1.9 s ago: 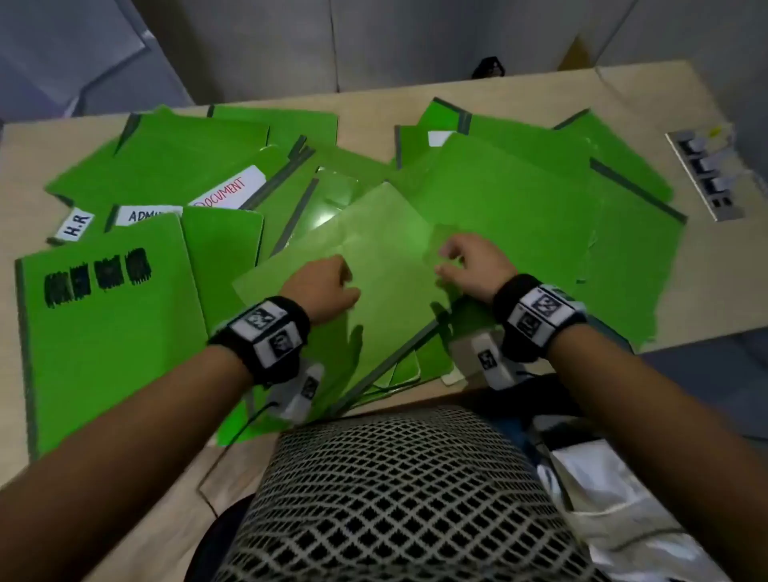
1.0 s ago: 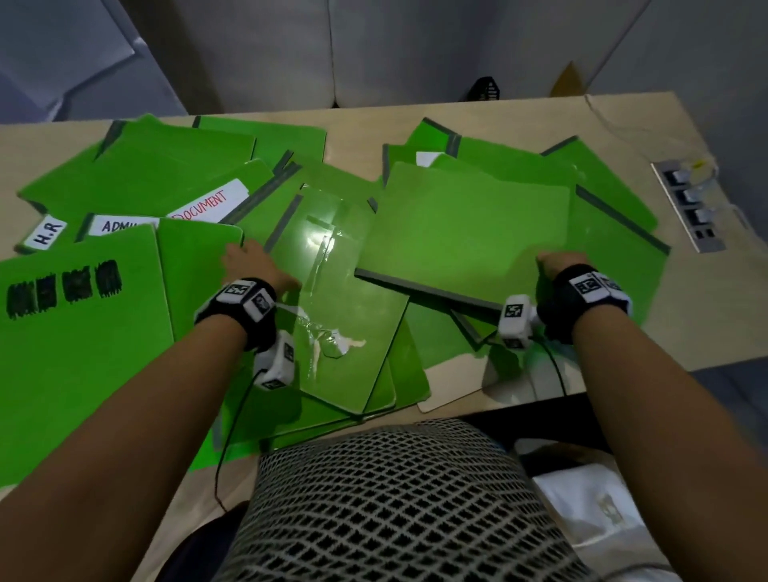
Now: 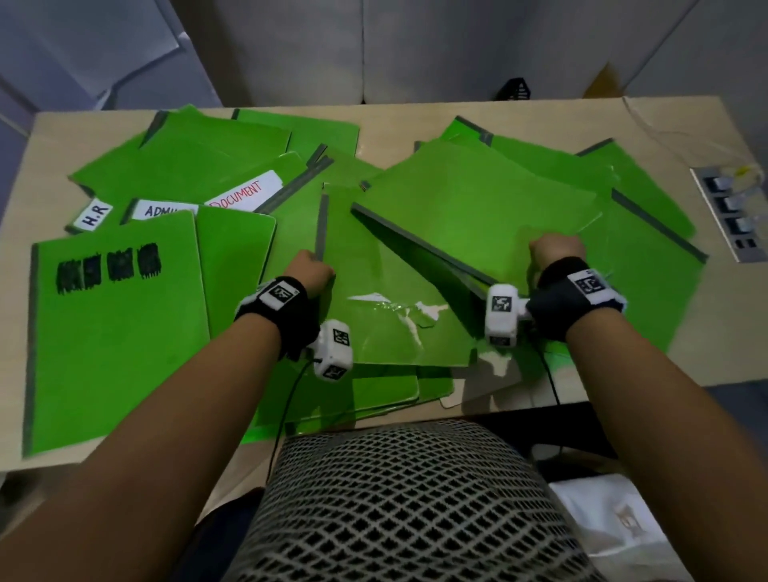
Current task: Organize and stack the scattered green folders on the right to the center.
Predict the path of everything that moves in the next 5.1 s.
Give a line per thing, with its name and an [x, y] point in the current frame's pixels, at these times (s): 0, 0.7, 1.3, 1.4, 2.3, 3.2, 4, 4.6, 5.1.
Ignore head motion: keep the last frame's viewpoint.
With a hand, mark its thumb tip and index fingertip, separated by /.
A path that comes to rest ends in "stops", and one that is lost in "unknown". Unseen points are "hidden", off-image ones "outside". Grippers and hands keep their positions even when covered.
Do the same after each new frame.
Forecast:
olive green folder with grey spine: [478, 216] [386, 253] [382, 265] [383, 265] [365, 276] [380, 261] hidden hidden hidden
green folder with torn tape patches: [390, 294] [438, 347] [420, 362] [420, 364] [403, 379] [428, 346] hidden hidden hidden
glossy plain green folders: [552, 170] [552, 170] [540, 201] [541, 203] [517, 225] [537, 111] [429, 229] [430, 241] [365, 200]
green folder with red H.R label: [442, 156] [442, 156] [442, 156] [442, 156] [442, 156] hidden [499, 221] [530, 219] [559, 216]
left hand: [332, 268]/[323, 269] [354, 268]/[321, 267] [340, 263]/[307, 254] [340, 265]/[307, 256] [321, 274]/[288, 266] [332, 259]/[308, 258] [355, 262]/[321, 261] [349, 259]/[319, 259] [288, 206]/[281, 206]
right hand: [528, 244]/[530, 248] [466, 237]/[498, 226] [537, 242]/[594, 227] [543, 259]/[620, 245] [544, 267]/[598, 221] [599, 150]/[586, 157] [529, 248]/[577, 232] unknown

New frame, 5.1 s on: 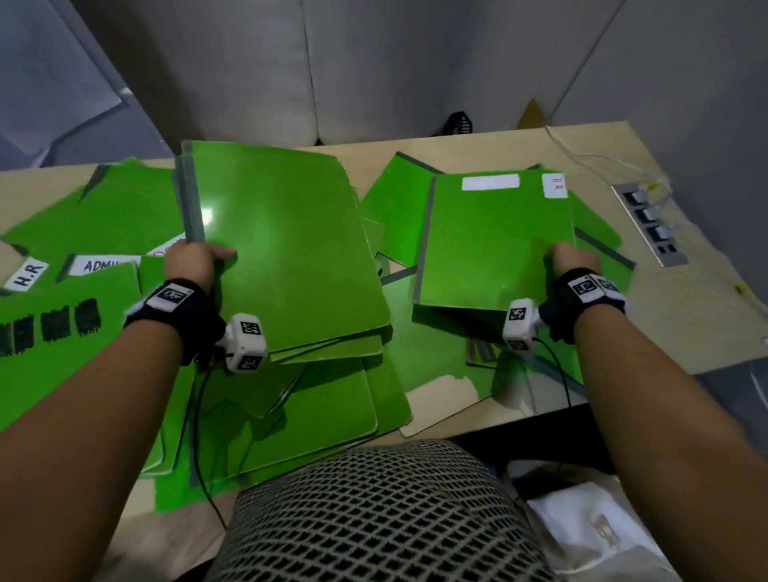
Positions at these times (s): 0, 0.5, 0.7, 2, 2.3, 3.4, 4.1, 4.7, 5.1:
glossy plain green folders: [286, 246] [291, 284] [299, 282] [322, 290] [322, 294] [327, 298] hidden hidden hidden
green folder with red H.R label: [494, 240] [456, 286] [463, 288] [472, 305] [459, 297] [487, 219] [343, 283] [345, 277] [344, 274]
light green folders with worn edges: [606, 264] [606, 264] [606, 264] [606, 264] [606, 264] [606, 264] [606, 264] [515, 256] [484, 260]
left hand: [231, 250]/[225, 250] [228, 283]/[228, 283] [235, 282]/[236, 282] [271, 291]/[248, 294] [271, 298]/[245, 304] [275, 304]/[251, 309] [300, 300]/[269, 313] [301, 291]/[270, 298] [297, 289]/[269, 297]
right hand: [553, 259]/[552, 271] [500, 292]/[520, 304] [498, 298]/[549, 309] [521, 289]/[544, 263] [504, 273]/[518, 240] [560, 167]/[571, 192] [418, 290]/[418, 281] [440, 308]/[462, 273] [473, 257]/[486, 226]

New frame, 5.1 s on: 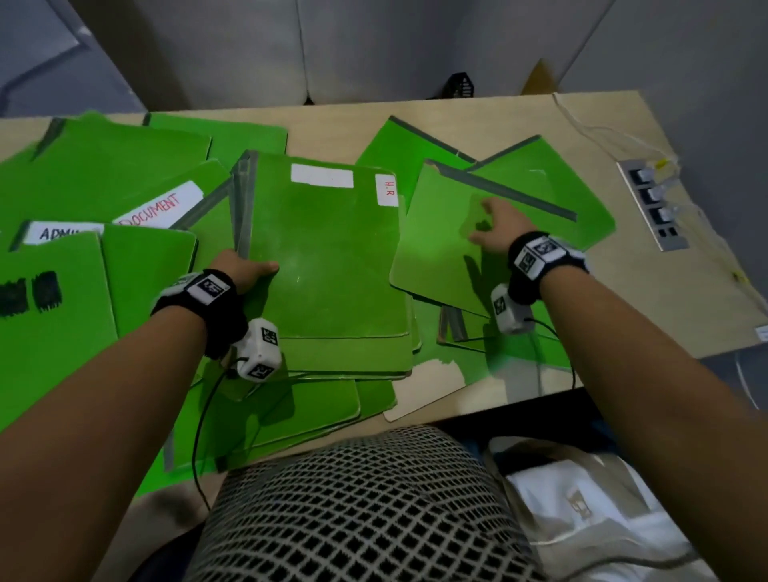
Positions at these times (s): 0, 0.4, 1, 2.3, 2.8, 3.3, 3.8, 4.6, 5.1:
green folder with red H.R label: [330, 248] [325, 247] [329, 249] [327, 249] [329, 249] [282, 250] [327, 176] stops
light green folders with worn edges: [480, 246] [466, 237] [469, 240] [510, 249] [515, 229] [413, 239] [331, 285] stops
shiny green folders with dark spines: [552, 180] [552, 180] [552, 180] [552, 180] [552, 180] [552, 180] [552, 180] [503, 229] [510, 226]
left hand: [278, 264]/[248, 271] [277, 263]/[243, 268] [279, 263]/[247, 267] [278, 265]/[247, 268] [277, 266]/[246, 269] [274, 250]/[255, 272] [278, 271]/[247, 268] [271, 268]/[235, 262] [274, 266]/[236, 259]
right hand: [468, 236]/[484, 201] [429, 219]/[457, 160] [435, 141]/[445, 162] [510, 291]/[571, 261] [575, 223]/[584, 257] [467, 209]/[504, 214] [399, 261]/[414, 276] [477, 291]/[536, 281] [511, 310]/[501, 278]

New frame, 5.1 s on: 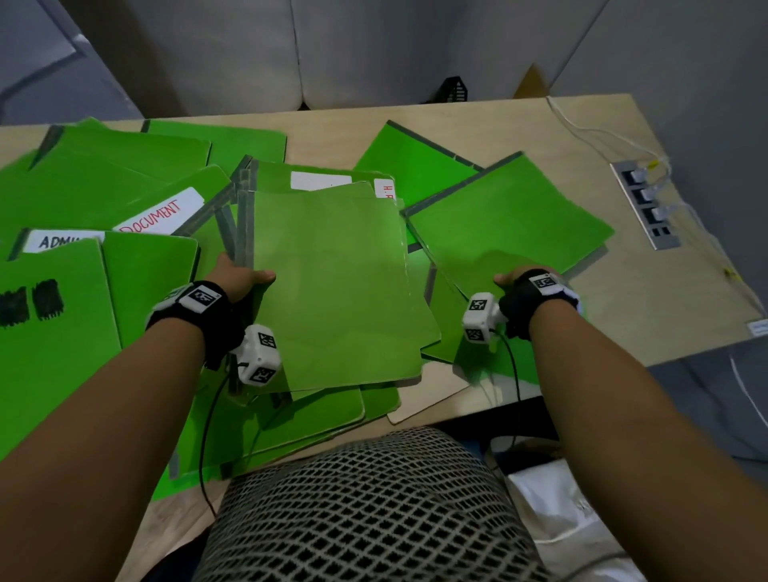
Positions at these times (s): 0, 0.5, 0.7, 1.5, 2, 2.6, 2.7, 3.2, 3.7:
shiny green folders with dark spines: [506, 228] [500, 273] [500, 275] [526, 244] [447, 205] [317, 270] [318, 272] [325, 275] [330, 278]
mint green folder with torn corner: [470, 359] [470, 359] [470, 359] [470, 359] [470, 359] [470, 359] [470, 359] [470, 359] [483, 303]
right hand: [509, 310]/[499, 279] [539, 335]/[527, 332] [529, 329]/[512, 305] [562, 263]/[578, 269] [517, 209]/[536, 207] [406, 282]/[409, 254] [401, 281]/[409, 255] [484, 309]/[534, 275] [512, 362]/[506, 314]

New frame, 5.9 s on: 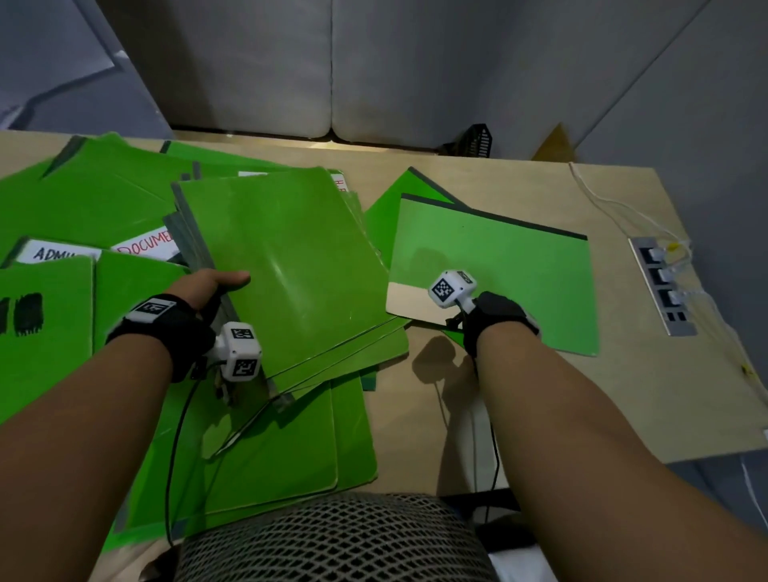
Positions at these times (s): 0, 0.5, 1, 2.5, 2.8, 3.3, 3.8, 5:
shiny green folders with dark spines: [288, 266] [290, 269] [289, 270] [348, 173] [331, 261] [299, 288] [287, 285] [361, 226]
mint green folder with torn corner: [494, 274] [502, 291] [507, 303] [571, 172] [470, 227] [389, 266] [366, 273] hidden
left hand: [252, 275]/[218, 287] [255, 279]/[222, 292] [260, 280]/[227, 297] [244, 171]/[242, 184] [255, 261]/[254, 260] [244, 286]/[234, 295] [245, 295]/[226, 308] [308, 225]/[294, 216]

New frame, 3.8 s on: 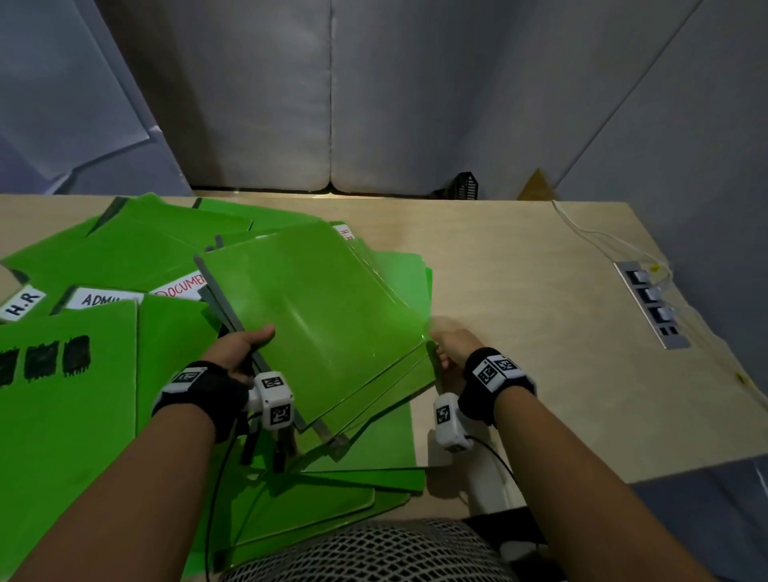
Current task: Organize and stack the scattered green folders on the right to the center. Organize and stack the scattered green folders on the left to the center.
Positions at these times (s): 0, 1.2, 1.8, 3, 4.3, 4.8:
shiny green folders with dark spines: [314, 318] [383, 260] [399, 239] [424, 343] [443, 363] [460, 370]
mint green folder with torn corner: [402, 294] hidden [456, 94] [428, 244] [439, 263] [450, 266]
dull green folder with grey spine: hidden [269, 424] [269, 424] [282, 342] [300, 359] [307, 361]
left hand: [278, 327]/[256, 342] [340, 260]/[324, 254] [348, 236]/[337, 193] [308, 354]/[283, 326] [279, 326]/[237, 302] [259, 288]/[254, 291]
right hand: [426, 334]/[431, 354] [428, 257]/[456, 269] [436, 240]/[468, 219] [465, 304]/[490, 307] [474, 340]/[500, 354] [488, 345]/[512, 360]

